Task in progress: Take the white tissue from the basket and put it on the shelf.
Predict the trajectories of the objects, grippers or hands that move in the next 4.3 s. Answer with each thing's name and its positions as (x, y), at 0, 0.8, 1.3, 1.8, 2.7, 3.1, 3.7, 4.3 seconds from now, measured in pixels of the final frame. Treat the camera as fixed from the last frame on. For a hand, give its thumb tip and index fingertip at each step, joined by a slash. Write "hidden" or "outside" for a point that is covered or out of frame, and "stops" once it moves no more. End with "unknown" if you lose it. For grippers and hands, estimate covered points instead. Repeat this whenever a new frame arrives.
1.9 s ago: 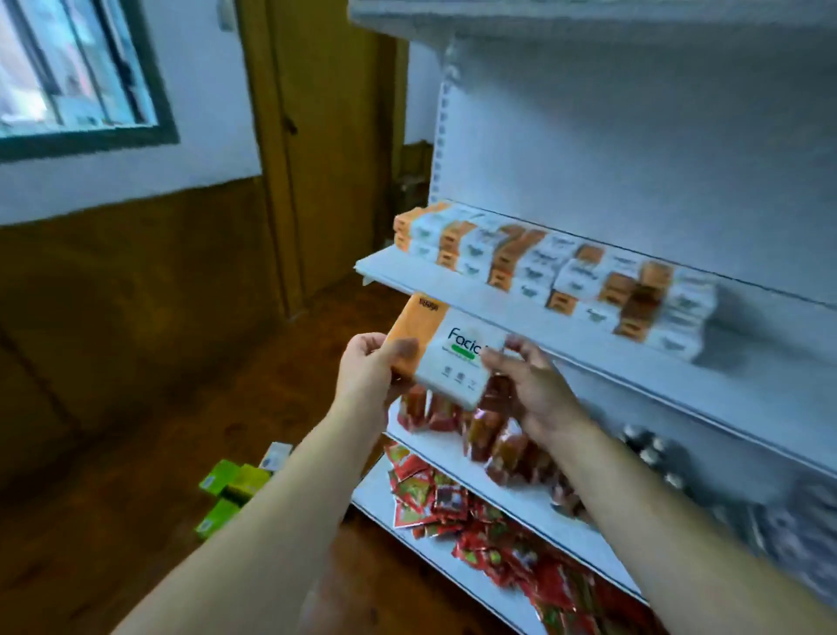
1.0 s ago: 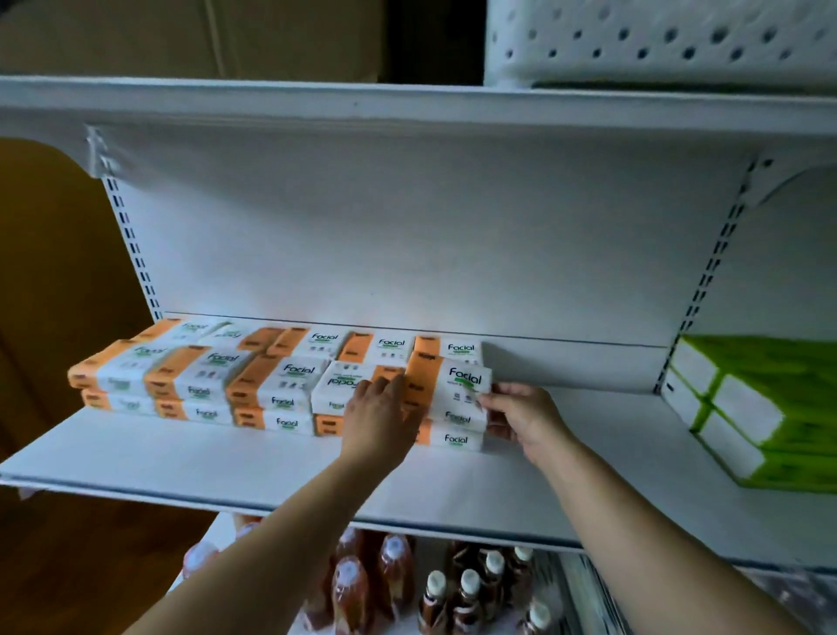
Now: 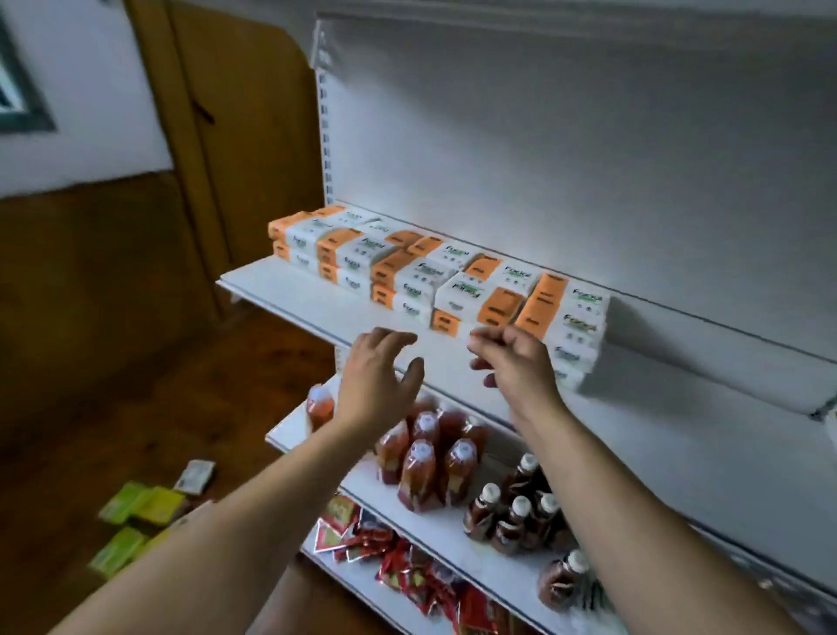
white and orange tissue pack: hidden outside outside outside outside outside (324, 443) (637, 352)
left hand: (418, 353)/(413, 331) outside outside outside outside outside (279, 446)/(278, 452) (590, 339)/(575, 341)
right hand: (468, 341)/(470, 337) outside outside outside outside outside (381, 434)/(397, 438) (676, 367)/(683, 374)

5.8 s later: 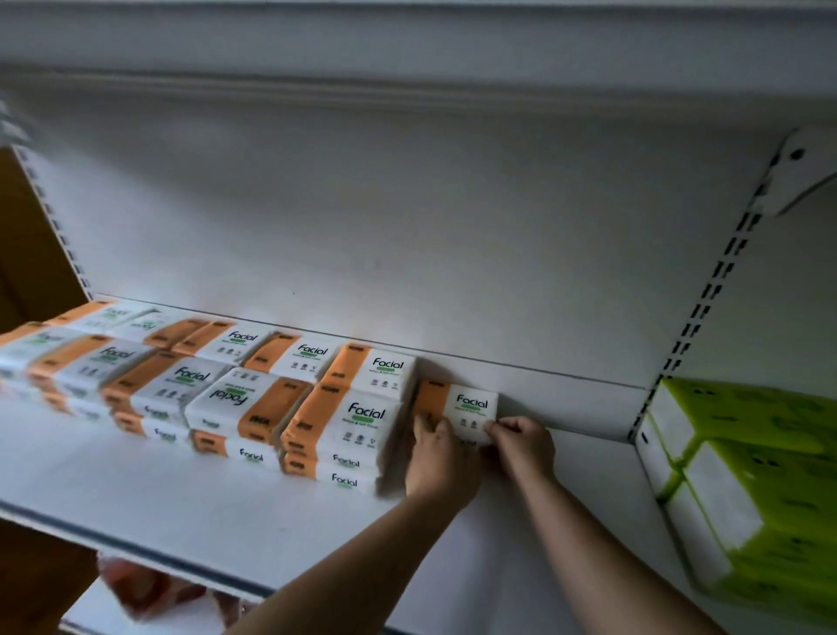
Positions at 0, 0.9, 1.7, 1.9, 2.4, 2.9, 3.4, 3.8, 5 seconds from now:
white and orange tissue pack: (455, 410) (441, 440) stops
white and orange tissue pack: hidden hidden hidden hidden hidden outside hidden outside (465, 399)
left hand: (467, 445)/(449, 428) outside unknown
right hand: (483, 424)/(488, 427) (113, 633)/outside unknown

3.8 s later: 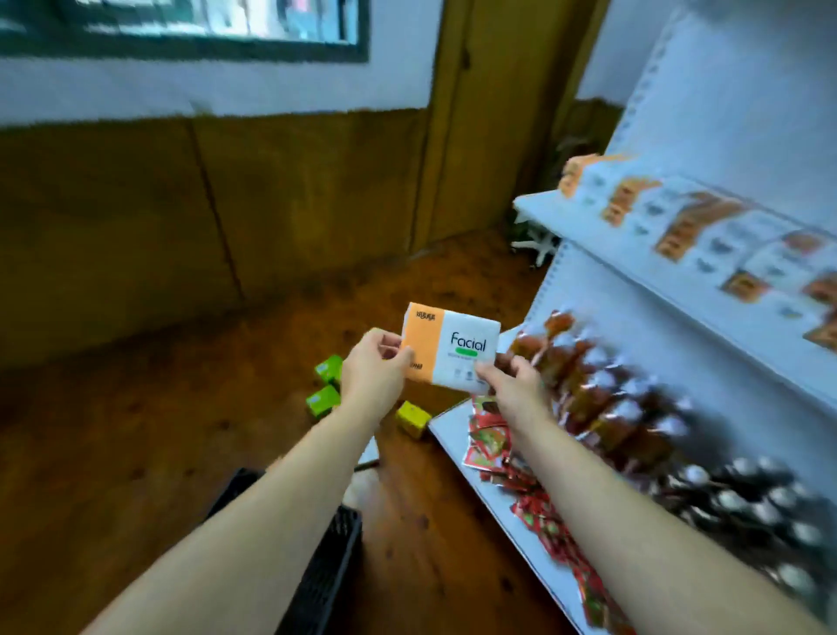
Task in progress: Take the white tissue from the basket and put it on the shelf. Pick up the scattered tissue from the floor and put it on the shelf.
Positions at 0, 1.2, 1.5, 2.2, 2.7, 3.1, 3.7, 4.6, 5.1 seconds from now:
white and orange tissue pack: (450, 348) outside outside stops
white and orange tissue pack: (368, 453) (368, 453) (368, 453) (368, 453) (368, 453) (368, 453) (368, 453) (359, 469) (369, 442)
left hand: (408, 346)/(405, 345) outside outside outside (524, 334)/(516, 323) (367, 336)/(364, 332) (344, 403)/(342, 401) (352, 477)/(348, 492) (353, 442)/(354, 447)
right hand: (475, 365)/(479, 360) outside outside outside (577, 357)/(574, 353) (435, 337)/(429, 335) (390, 387)/(388, 384) (366, 450)/(370, 449) (377, 428)/(381, 435)

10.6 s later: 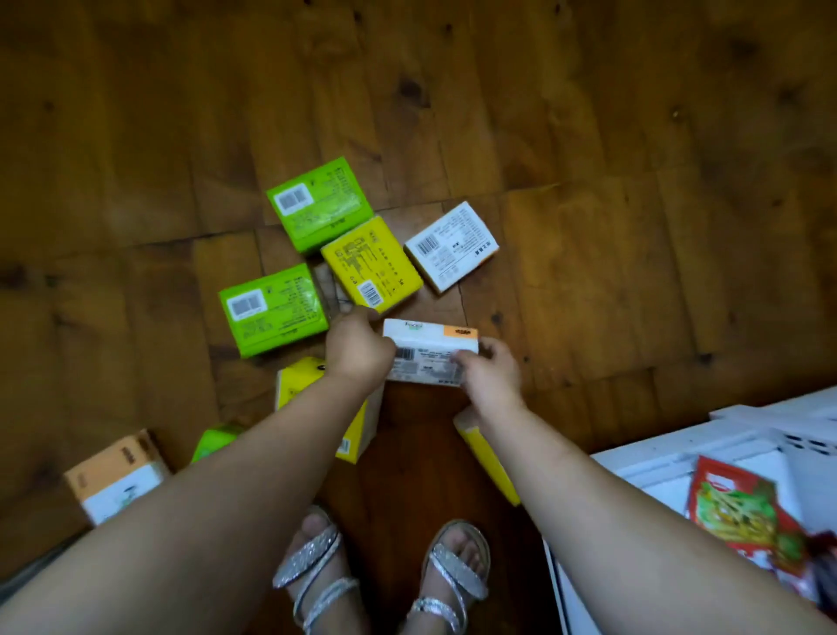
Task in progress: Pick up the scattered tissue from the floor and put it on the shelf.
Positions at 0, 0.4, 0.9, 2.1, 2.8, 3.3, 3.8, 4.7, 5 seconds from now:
white and orange tissue pack: (430, 352) (430, 474) hidden hidden hidden hidden hidden hidden hidden
left hand: (383, 338)/(377, 317) (284, 437)/(232, 481) unknown
right hand: (455, 353)/(461, 339) (578, 385)/(632, 405) unknown

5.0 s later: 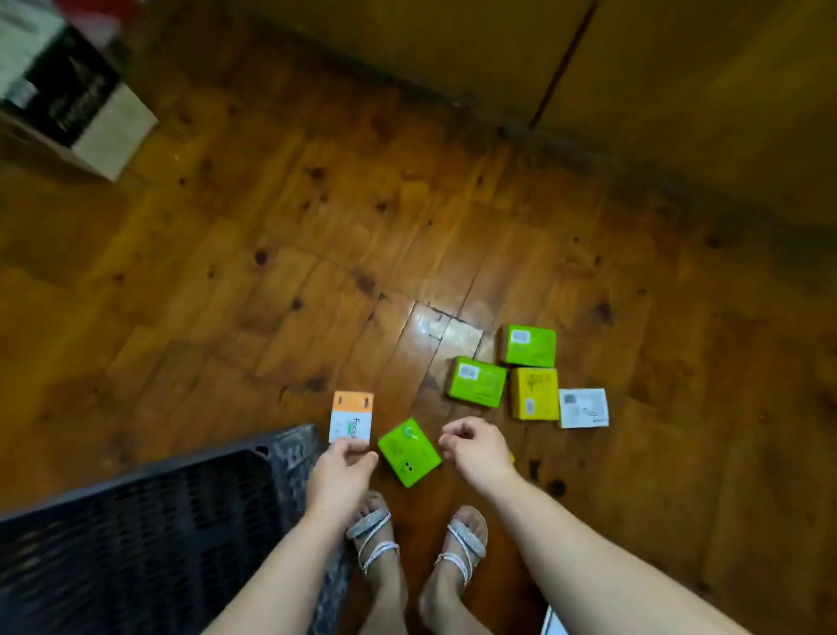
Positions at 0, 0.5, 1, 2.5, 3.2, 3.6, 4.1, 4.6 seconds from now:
white and orange tissue pack: (351, 418) (352, 416) (403, 422) hidden hidden hidden hidden hidden
left hand: (376, 458)/(373, 450) (340, 412)/(322, 407) (390, 427)/(387, 414) unknown
right hand: (438, 440)/(441, 438) (371, 401)/(375, 392) (426, 418)/(422, 399) unknown

